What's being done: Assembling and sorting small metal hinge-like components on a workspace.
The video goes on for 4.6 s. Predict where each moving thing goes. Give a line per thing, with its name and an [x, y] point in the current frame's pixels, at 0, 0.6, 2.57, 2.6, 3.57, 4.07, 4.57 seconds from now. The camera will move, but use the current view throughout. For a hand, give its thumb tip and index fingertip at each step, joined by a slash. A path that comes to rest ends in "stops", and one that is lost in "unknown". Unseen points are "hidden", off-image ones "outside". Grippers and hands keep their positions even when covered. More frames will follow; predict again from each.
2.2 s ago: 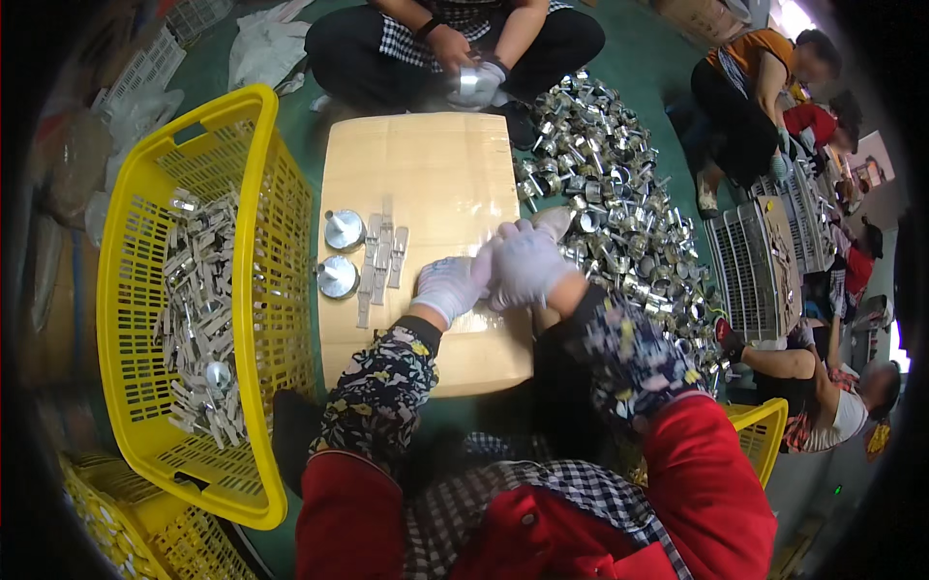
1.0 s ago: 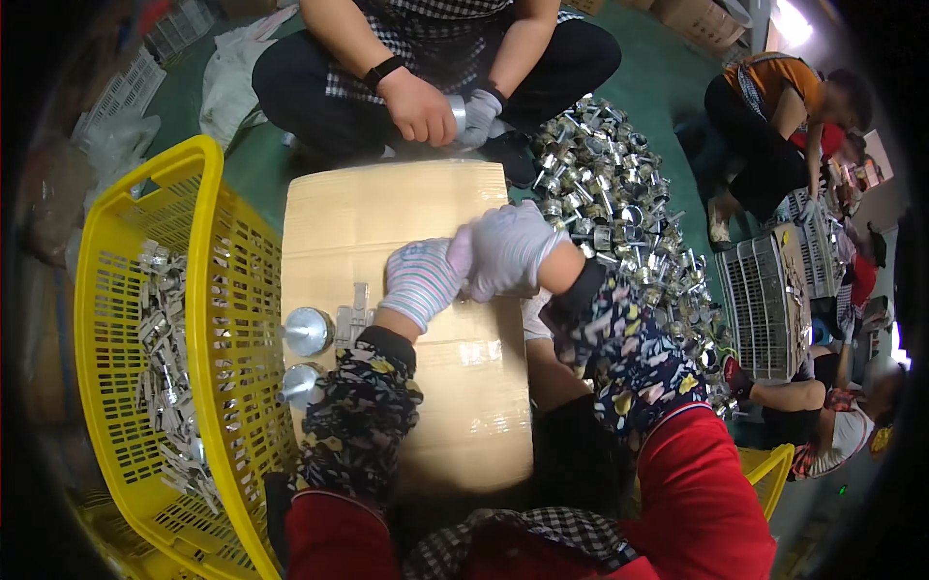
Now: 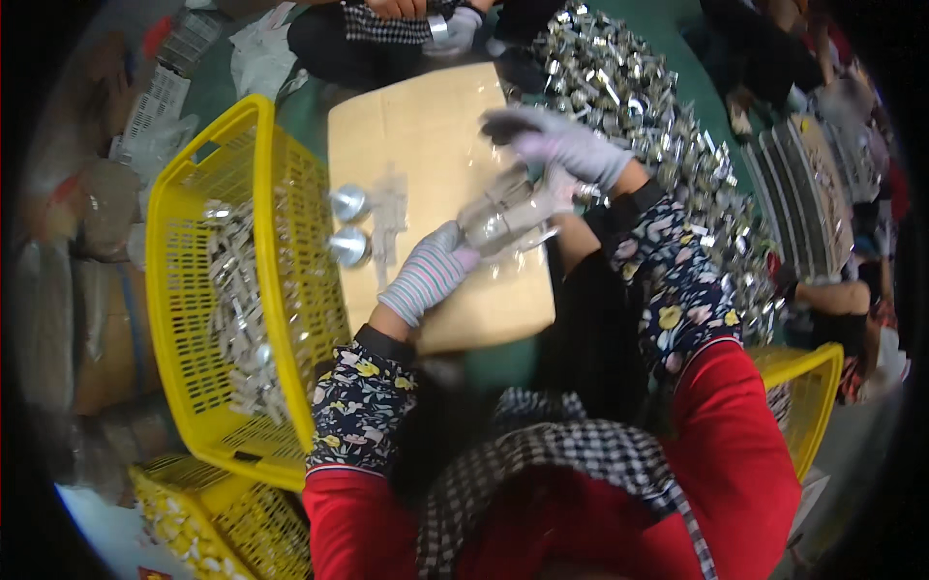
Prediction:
round metal cup with hinged clip arms: [505, 216] [468, 320] [479, 386] [479, 389] [508, 333] [529, 398] [591, 406]
left hand: [474, 253]/[470, 236] [454, 366]/[449, 377] [493, 426]/[503, 414] [500, 431]/[508, 415] [534, 376]/[517, 340] [493, 413]/[506, 359] [565, 457]/[581, 420]
right hand: [508, 147]/[490, 117] [526, 360]/[526, 351] [481, 459]/[551, 375] [482, 458]/[552, 379] [502, 464]/[547, 316] [492, 499]/[530, 397] [617, 480]/[549, 350]

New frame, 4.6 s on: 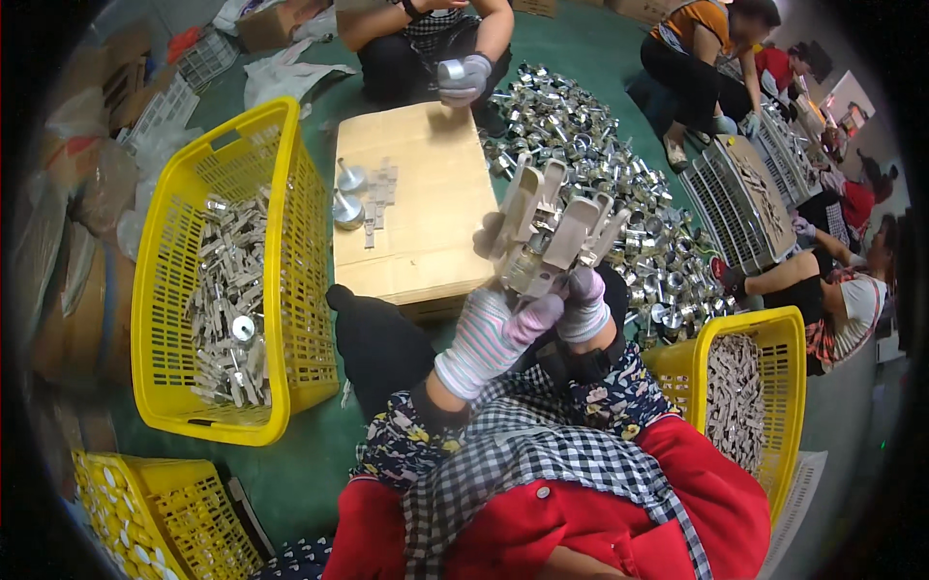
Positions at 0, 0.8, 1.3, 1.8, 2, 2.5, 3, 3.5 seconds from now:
round metal cup with hinged clip arms: [549, 236] [460, 208] [436, 209] [494, 248] [469, 238] [496, 281] [479, 265] [453, 246]
left hand: [538, 300]/[546, 272] [494, 258]/[474, 239] [470, 245]/[456, 222] [491, 295]/[501, 259] [427, 275]/[451, 234] [449, 301]/[443, 247] [447, 302]/[431, 247] [424, 279]/[460, 261]
right hand: [588, 279]/[511, 212] [530, 242]/[531, 248] [431, 313]/[493, 211] [512, 292]/[488, 231] [459, 301]/[460, 223] [479, 334]/[501, 227] [485, 318]/[497, 217] [473, 316]/[502, 194]

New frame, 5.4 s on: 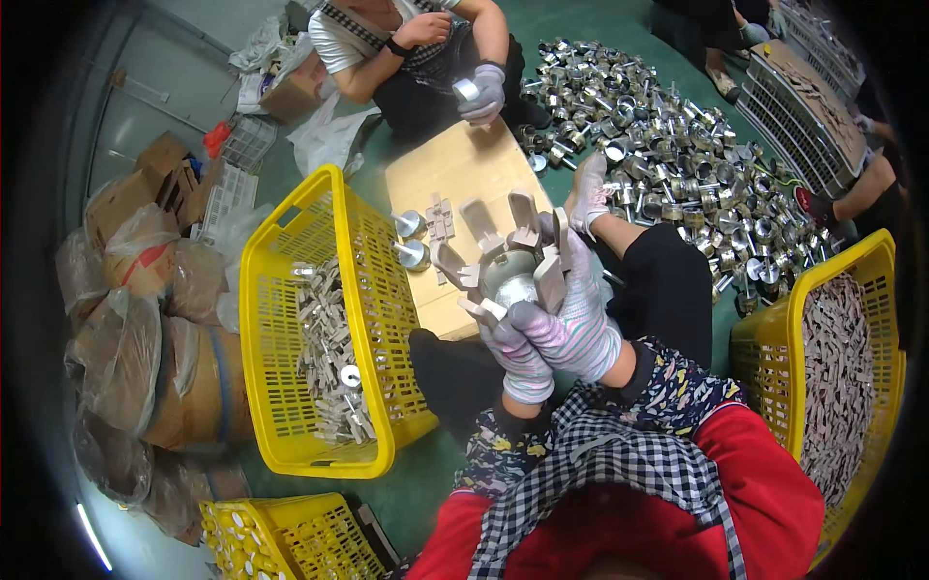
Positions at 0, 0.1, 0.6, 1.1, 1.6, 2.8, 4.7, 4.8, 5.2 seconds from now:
round metal cup with hinged clip arms: [508, 270] [506, 273] [479, 254] [519, 258] [523, 251] [518, 298] [343, 314] [310, 312] [304, 283]
left hand: [503, 309]/[477, 282] [507, 310]/[481, 290] [447, 280]/[483, 249] [548, 292]/[478, 249] [525, 303]/[556, 311] [525, 369]/[563, 340] [381, 348]/[397, 347] [340, 329]/[352, 336] [305, 282]/[321, 284]
right hand: [511, 321]/[554, 219] [503, 330]/[556, 225] [474, 312]/[531, 207] [545, 239]/[511, 223] [570, 207]/[503, 227] [546, 372]/[524, 320] [488, 356]/[480, 324] [519, 356]/[515, 326] [582, 345]/[583, 330]

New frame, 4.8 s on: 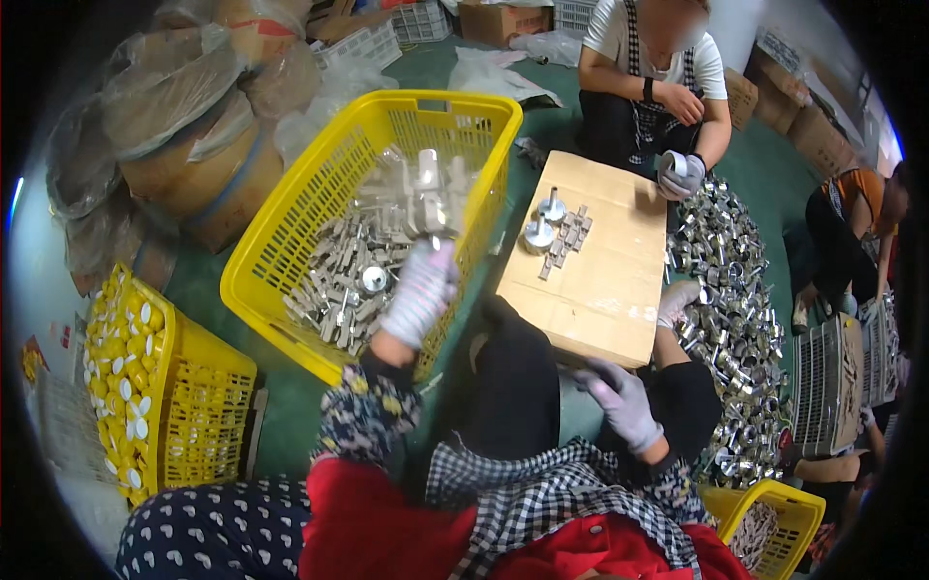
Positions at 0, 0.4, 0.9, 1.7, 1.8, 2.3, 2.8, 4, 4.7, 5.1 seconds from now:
round metal cup with hinged clip arms: [433, 200] [419, 169] hidden hidden hidden hidden hidden hidden hidden hidden
left hand: [447, 239]/[447, 255] [425, 169]/[427, 184] [613, 209]/[601, 229] [638, 153]/[646, 193] [642, 151]/[648, 188] [655, 188]/[653, 191] [644, 212]/[640, 221] [611, 355]/[608, 369] [592, 334]/[586, 345] [595, 335]/[592, 348]
right hand: [585, 387]/[585, 360] [618, 413]/[614, 401] [683, 430]/[679, 419] [698, 426]/[682, 424] [698, 426]/[683, 423] [695, 426]/[681, 420] [691, 425]/[680, 415] [691, 370]/[696, 355] [672, 554]/[695, 550] [665, 554]/[689, 546]

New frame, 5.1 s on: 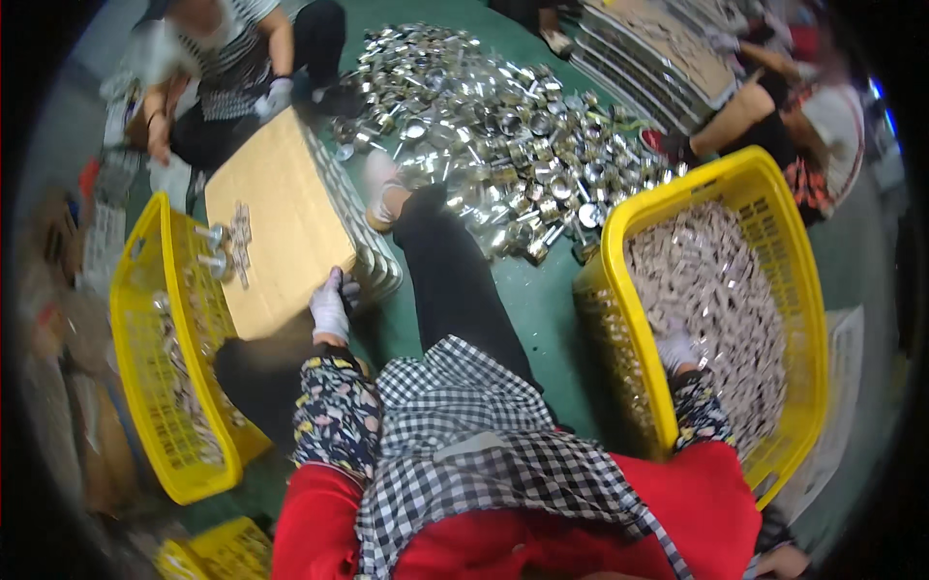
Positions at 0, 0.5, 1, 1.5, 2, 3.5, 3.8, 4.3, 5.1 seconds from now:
handful of grey metal hinge clips: hidden [725, 311] [786, 255] [274, 218] [268, 253] [250, 267] stops
left hand: [334, 267]/[348, 276] [355, 267]/[367, 274] [357, 268]/[372, 278] [368, 274]/[378, 265] [407, 283]/[409, 281] [376, 270]/[392, 272] [366, 276]/[377, 272] [393, 282]/[391, 275] [365, 269]/[378, 272]
right hand: [648, 344]/[669, 314] [715, 325]/[709, 325] [814, 236]/[798, 222] [278, 191]/[276, 200] [256, 231]/[270, 223] [304, 224]/[313, 211] [307, 215]/[316, 201] [278, 195]/[291, 183] [357, 218]/[369, 199]

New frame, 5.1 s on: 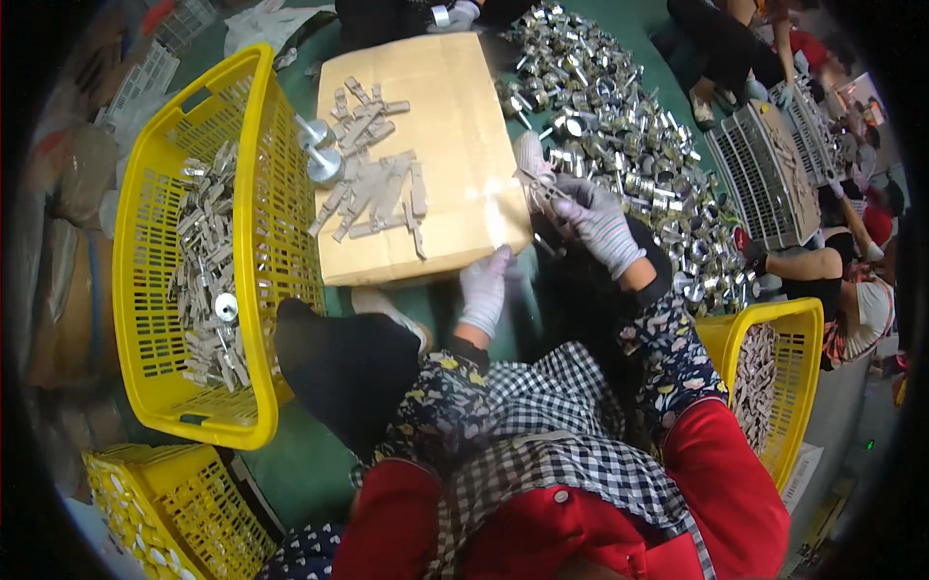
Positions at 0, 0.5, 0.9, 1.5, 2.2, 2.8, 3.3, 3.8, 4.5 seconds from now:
grey metal hinge clip: [537, 187] [500, 209] [503, 210] [502, 212] [503, 214] hidden hidden [512, 214] [512, 214]
grey metal hinge clip: [418, 188] [418, 188] [418, 188] [418, 188] [418, 188] [418, 188] [465, 184] [504, 182] [496, 195]
right hand: [554, 204]/[557, 184] [528, 202]/[523, 202] [527, 198]/[525, 201] [522, 200]/[520, 202] [524, 206]/[534, 204] [457, 207]/[444, 193] [393, 220]/[372, 203] [524, 186]/[523, 182] [515, 186]/[515, 184]

